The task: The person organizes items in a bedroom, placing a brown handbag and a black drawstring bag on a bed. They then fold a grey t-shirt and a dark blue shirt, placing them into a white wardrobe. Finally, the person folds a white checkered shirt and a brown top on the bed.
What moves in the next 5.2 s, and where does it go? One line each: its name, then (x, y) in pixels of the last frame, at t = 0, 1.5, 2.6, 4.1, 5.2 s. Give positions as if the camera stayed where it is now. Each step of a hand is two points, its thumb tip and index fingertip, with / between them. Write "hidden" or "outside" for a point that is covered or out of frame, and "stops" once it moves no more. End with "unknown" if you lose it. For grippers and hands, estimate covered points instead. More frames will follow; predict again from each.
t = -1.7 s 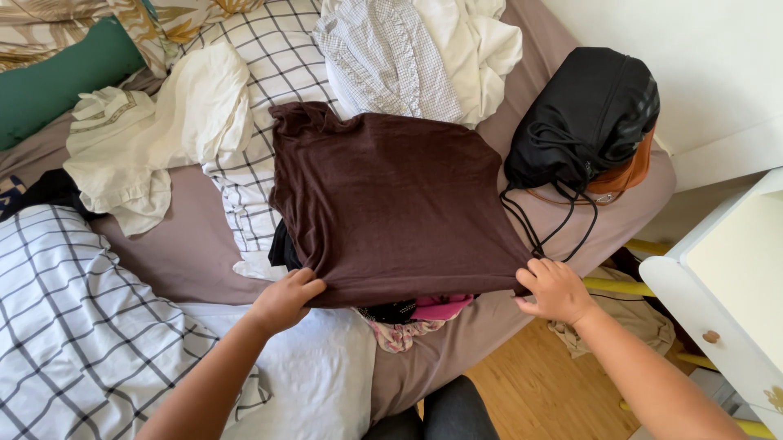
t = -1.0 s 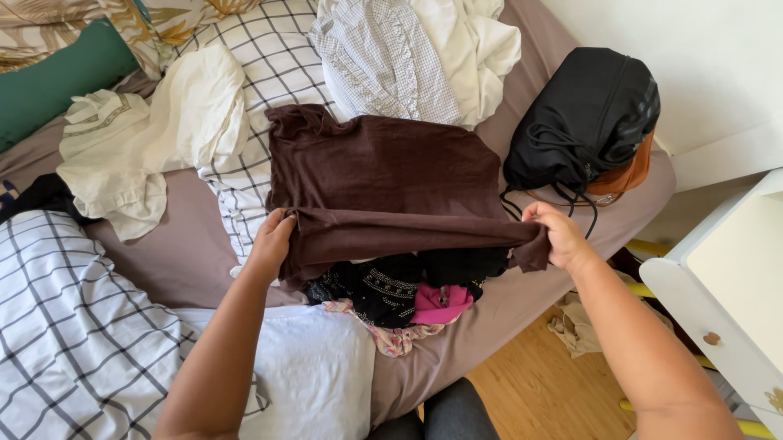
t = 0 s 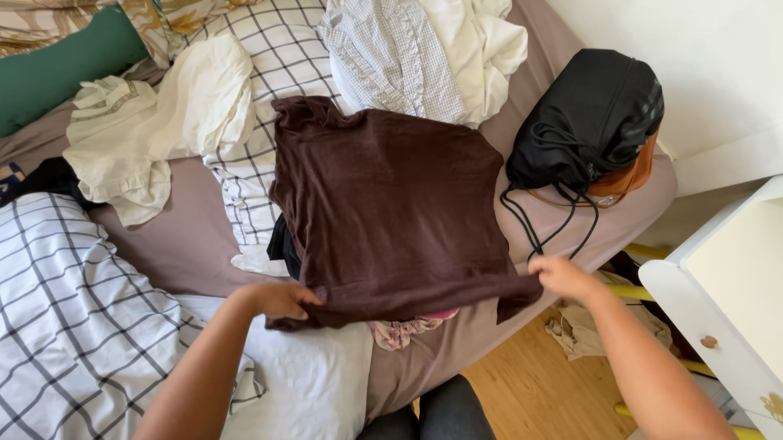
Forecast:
brown top: (394, 218) (388, 193) (390, 200) (387, 223) (389, 234)
left hand: (304, 318)/(320, 306) (290, 246)/(293, 242) (309, 159)/(305, 150) (263, 217)/(258, 206) (386, 271)/(389, 234)
right hand: (543, 278)/(530, 275) (508, 208)/(511, 204) (460, 162)/(467, 147) (520, 198)/(517, 189) (495, 223)/(495, 228)

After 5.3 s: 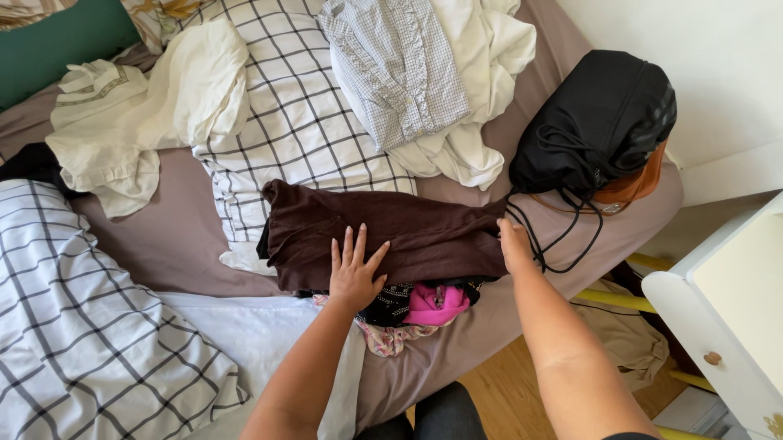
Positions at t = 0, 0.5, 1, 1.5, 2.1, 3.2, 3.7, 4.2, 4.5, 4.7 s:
brown top: (389, 238) (393, 239) (357, 243) (340, 241) (387, 251) (444, 275) (439, 276) (441, 275) (427, 275) (427, 274)
left hand: (384, 277)/(389, 241) (387, 281)/(386, 241) (316, 227)/(330, 220) (346, 245)/(288, 221) (361, 267)/(353, 237) (396, 256)/(401, 257) (397, 275)/(398, 251) (405, 286)/(392, 260) (379, 273)/(369, 248) (372, 277)/(348, 250)
right hand: (500, 219)/(499, 228) (498, 217)/(507, 215) (389, 211)/(401, 210) (412, 242)/(418, 232) (440, 243)/(447, 235) (395, 309)/(394, 298) (417, 260)/(429, 249) (391, 260)/(398, 251) (474, 263)/(488, 255) (485, 272)/(495, 273)

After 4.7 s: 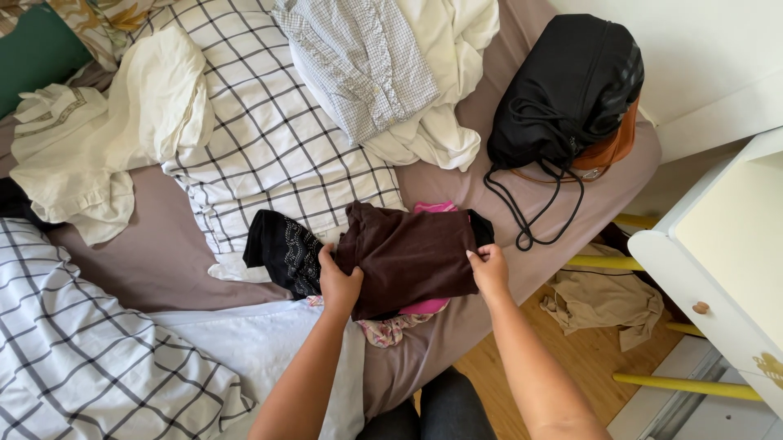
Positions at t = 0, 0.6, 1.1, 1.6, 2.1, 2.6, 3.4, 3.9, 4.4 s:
brown top: (406, 258) (409, 250) (410, 237) (415, 146) outside (331, 36) (363, 39) stops
pink garment with floral trim: (422, 308) (422, 308) (422, 308) (422, 308) (422, 308) (422, 308) (422, 308) (422, 308) (482, 146)
plain black garment: (482, 229) (482, 229) (482, 229) (482, 229) (482, 229) (482, 229) (482, 229) (436, 219) (480, 160)
left hand: (356, 267)/(328, 244) (404, 258)/(401, 256) (356, 181)/(408, 177) (340, 127)/(411, 117) (271, 8)/outside (310, 89)/(271, 63) (356, 174)/(352, 161) (411, 228)/(411, 206) (425, 240)/(419, 233)
right hand: (468, 251)/(479, 251) (452, 237)/(455, 218) (467, 299)/(444, 284) (472, 176)/(455, 168) (403, 74)/(400, 36) (400, 109)/(399, 77) (416, 191)/(426, 166) (447, 201)/(453, 198) (510, 120)/(514, 122)

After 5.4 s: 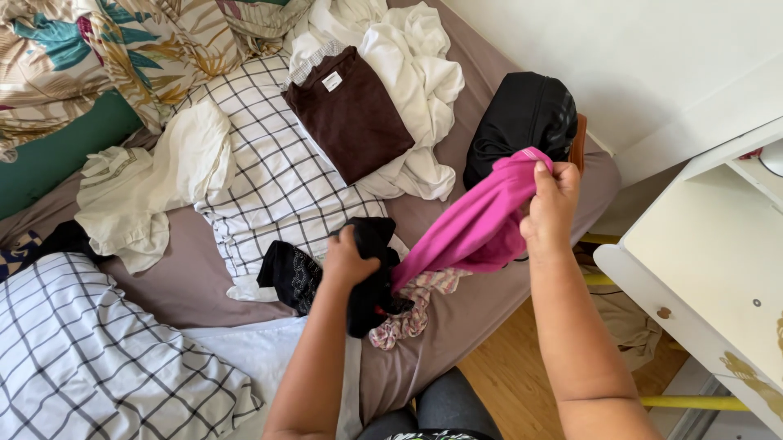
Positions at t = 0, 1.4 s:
pink garment with floral trim: (477, 222) (441, 239)
left hand: (375, 262)/(348, 224) (441, 260)/(423, 195)
right hand: (543, 163)/(545, 170) (456, 222)/(451, 218)

